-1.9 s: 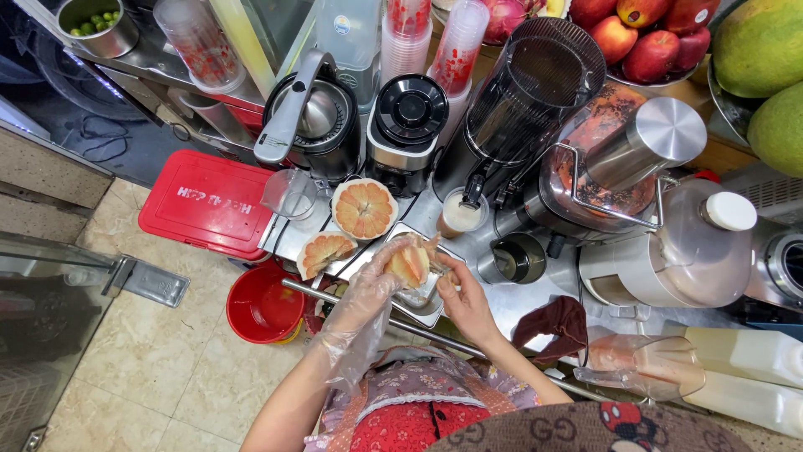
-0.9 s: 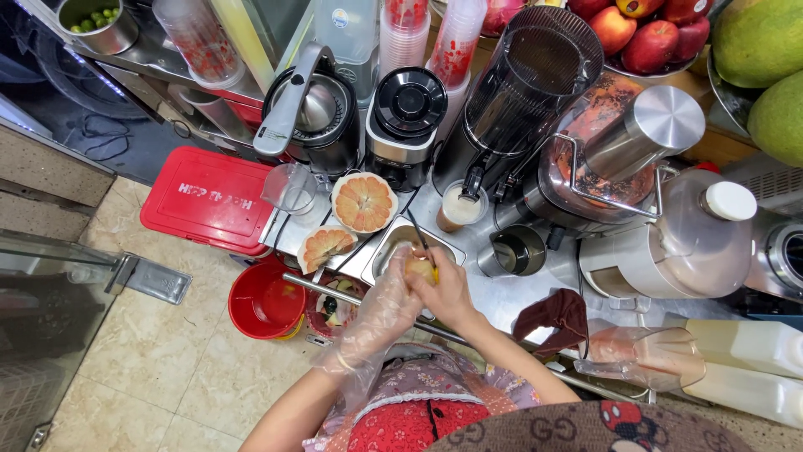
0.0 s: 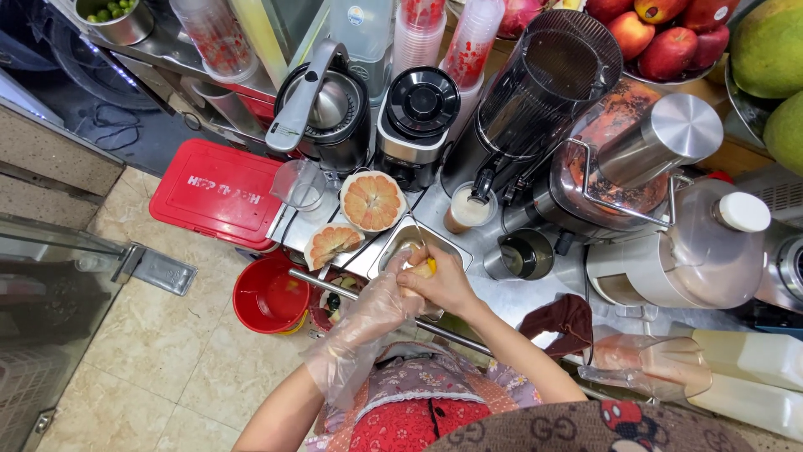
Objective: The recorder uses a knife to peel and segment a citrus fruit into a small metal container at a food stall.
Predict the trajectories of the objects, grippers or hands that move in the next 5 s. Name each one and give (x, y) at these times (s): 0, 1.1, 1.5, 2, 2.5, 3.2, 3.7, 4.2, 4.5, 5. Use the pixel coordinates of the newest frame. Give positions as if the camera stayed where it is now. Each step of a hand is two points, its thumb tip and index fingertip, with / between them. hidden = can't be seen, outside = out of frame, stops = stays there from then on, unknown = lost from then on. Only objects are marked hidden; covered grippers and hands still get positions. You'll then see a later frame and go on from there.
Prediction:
yellow-handled knife: (429, 261) (438, 253) (455, 253) (443, 266) (449, 268) (448, 257) (423, 263) (455, 273) (468, 279) (461, 287)
small pomelo wedge: (412, 264) (399, 261) (396, 270) (421, 264) (406, 235) (404, 245) (386, 260) (283, 292) (338, 323) hidden
left hand: (416, 303)/(406, 252) (410, 296)/(415, 289) (384, 255)/(401, 253) (424, 283)/(435, 279) (420, 262)/(419, 256) (413, 264)/(416, 259) (379, 263)/(385, 251) (291, 309)/(298, 303) (338, 316)/(334, 322) (336, 244)/(318, 224)
right hand: (400, 278)/(414, 263) (412, 260)/(420, 274) (440, 248)/(439, 245) (430, 283)/(433, 284) (436, 259)/(436, 261) (423, 253)/(432, 257) (397, 267)/(402, 270) (434, 273)/(433, 277) (447, 284)/(454, 272) (452, 292)/(451, 279)

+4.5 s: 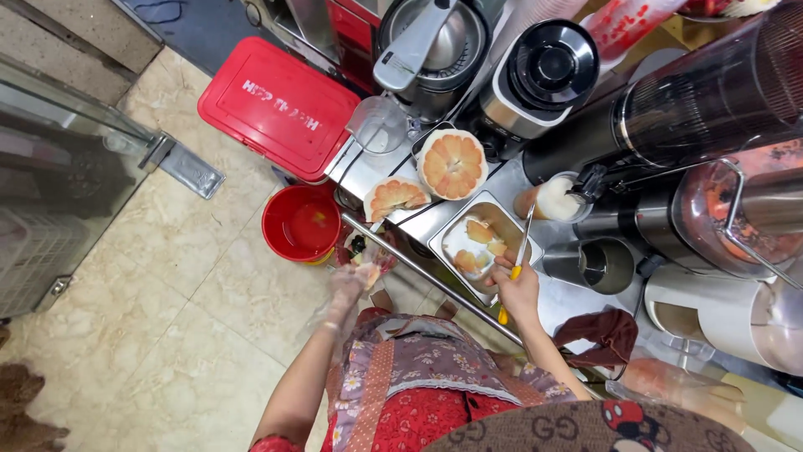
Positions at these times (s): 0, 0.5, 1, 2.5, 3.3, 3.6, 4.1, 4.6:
yellow-handled knife: (517, 266) (509, 271) (500, 260) (518, 251) (522, 258) (526, 251) (506, 249) (523, 243)
large pomelo wedge: (395, 196) (395, 196) (403, 211) (486, 264) (468, 267) (459, 271) (445, 263) (442, 259)
left hand: (367, 268)/(361, 272) (392, 199)/(376, 172) (400, 209)/(398, 203) (493, 262)/(495, 224) (497, 273)/(506, 238) (485, 272)/(499, 249) (470, 269)/(480, 247) (454, 267)/(454, 230)
right hand: (494, 267)/(502, 255) (499, 277)/(499, 263) (500, 274)/(494, 252) (505, 249)/(494, 227) (487, 245)/(492, 229) (481, 251)/(475, 242) (467, 245)/(471, 244) (481, 245)/(480, 250)

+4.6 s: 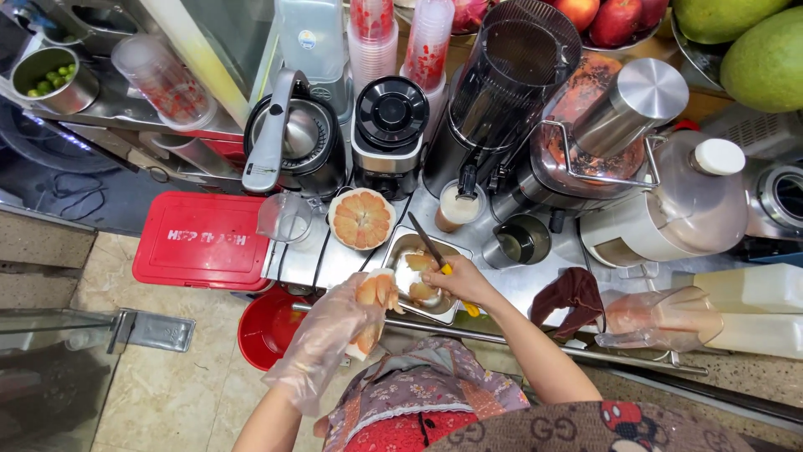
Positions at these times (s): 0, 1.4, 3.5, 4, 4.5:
yellow-handled knife: (443, 265) (414, 256) stops
large pomelo wedge: (373, 311) (384, 293) (391, 253) (387, 242) (391, 264)
dark translucent pitcher: (518, 241) (518, 241) (518, 241) (518, 241) (534, 232)
left hand: (383, 314)/(378, 281) (381, 300)/(383, 281) (384, 280)/(393, 253) (386, 224)/(388, 215) (387, 255)/(399, 232)
right hand: (425, 278)/(428, 283) (436, 284)/(428, 258) (547, 131)/(548, 111) (516, 279)/(525, 256) (541, 260)/(560, 246)

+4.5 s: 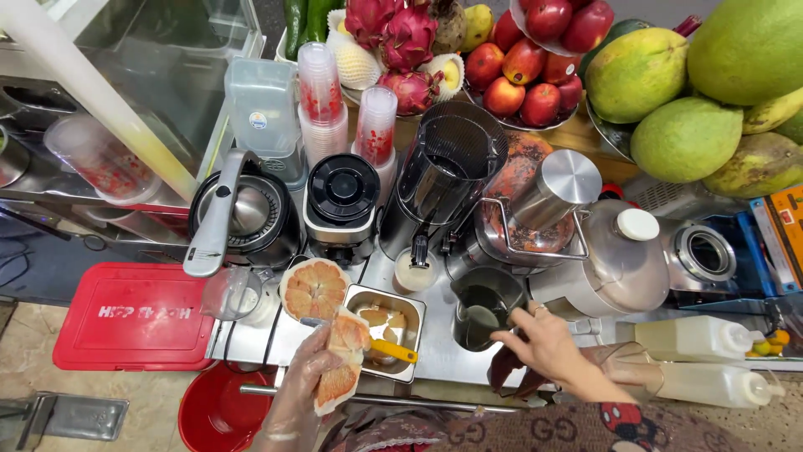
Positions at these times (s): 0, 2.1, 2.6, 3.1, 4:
large pomelo wedge: (341, 360) (393, 309) (387, 310) (368, 303) (392, 389)
dark translucent pitcher: (487, 308) hidden hidden (518, 310) (483, 342)
left hand: (335, 355)/(351, 321) (383, 306)/(393, 297) (378, 308)/(392, 298) (361, 290)/(373, 274) (383, 393)/(402, 342)

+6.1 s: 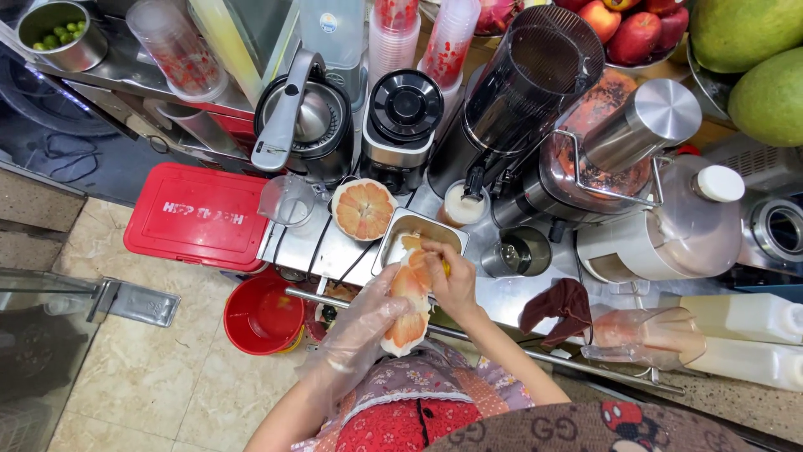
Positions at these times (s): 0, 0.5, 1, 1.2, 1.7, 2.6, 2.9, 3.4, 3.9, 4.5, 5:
yellow-handled knife: (443, 266) (430, 243) (430, 247) (425, 248) (428, 243) (439, 251) (435, 250) (413, 279) (415, 270) (414, 275) (437, 283)
large pomelo wedge: (408, 301) (405, 315) (391, 314) (385, 312) (398, 309) (384, 295) (376, 287) (390, 298) stops
left hand: (408, 298)/(414, 262) (413, 313)/(416, 272) (389, 312)/(404, 272) (384, 304)/(402, 271) (404, 296)/(404, 255) (388, 293)/(390, 263) (392, 288)/(392, 258) (405, 288)/(409, 264) (392, 287)/(389, 267) (399, 295)/(403, 267) (405, 300)/(395, 270)
right hand: (426, 255)/(427, 244) (421, 246)/(412, 259) (411, 255)/(416, 265) (412, 252)/(414, 262) (409, 253)/(407, 256) (418, 253)/(423, 260) (438, 259)/(436, 240) (422, 291)/(416, 266) (419, 279)/(409, 266) (418, 284)/(407, 266) (428, 265)/(420, 258)

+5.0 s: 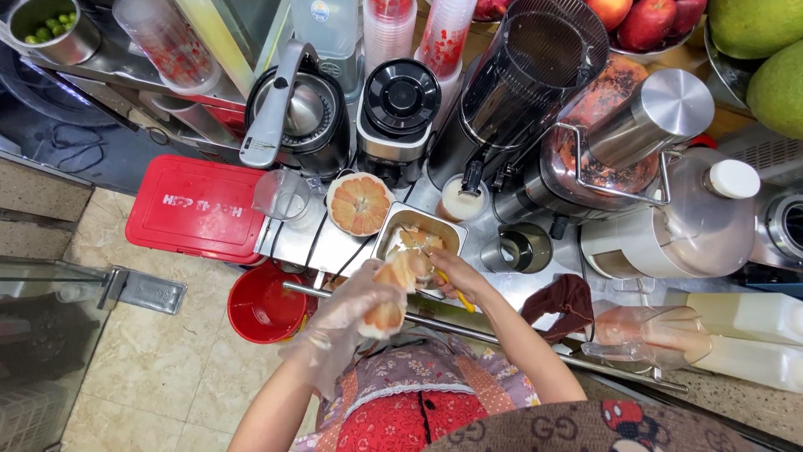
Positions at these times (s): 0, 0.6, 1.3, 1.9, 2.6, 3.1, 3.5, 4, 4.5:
yellow-handled knife: (442, 276) (416, 302) (411, 285) (409, 281) (408, 268) (433, 262) (413, 267) (437, 254) (457, 232)
large pomelo wedge: (389, 295) (391, 292) (390, 283) (390, 284) (392, 288) (395, 291) (397, 307) (407, 305) (379, 301)
left hand: (406, 296)/(397, 265) (396, 306)/(394, 247) (399, 294)/(381, 240) (390, 290)/(394, 246) (383, 289)/(396, 264) (392, 302)/(400, 259) (404, 309)/(398, 260) (417, 327)/(402, 272) (369, 305)/(392, 272)
right hand: (432, 258)/(424, 250) (427, 313)/(413, 272) (418, 296)/(404, 266) (411, 289)/(404, 261) (415, 280)/(411, 268) (434, 258)/(420, 244) (396, 275)/(412, 244) (413, 248)/(416, 250) (455, 213)/(442, 238)

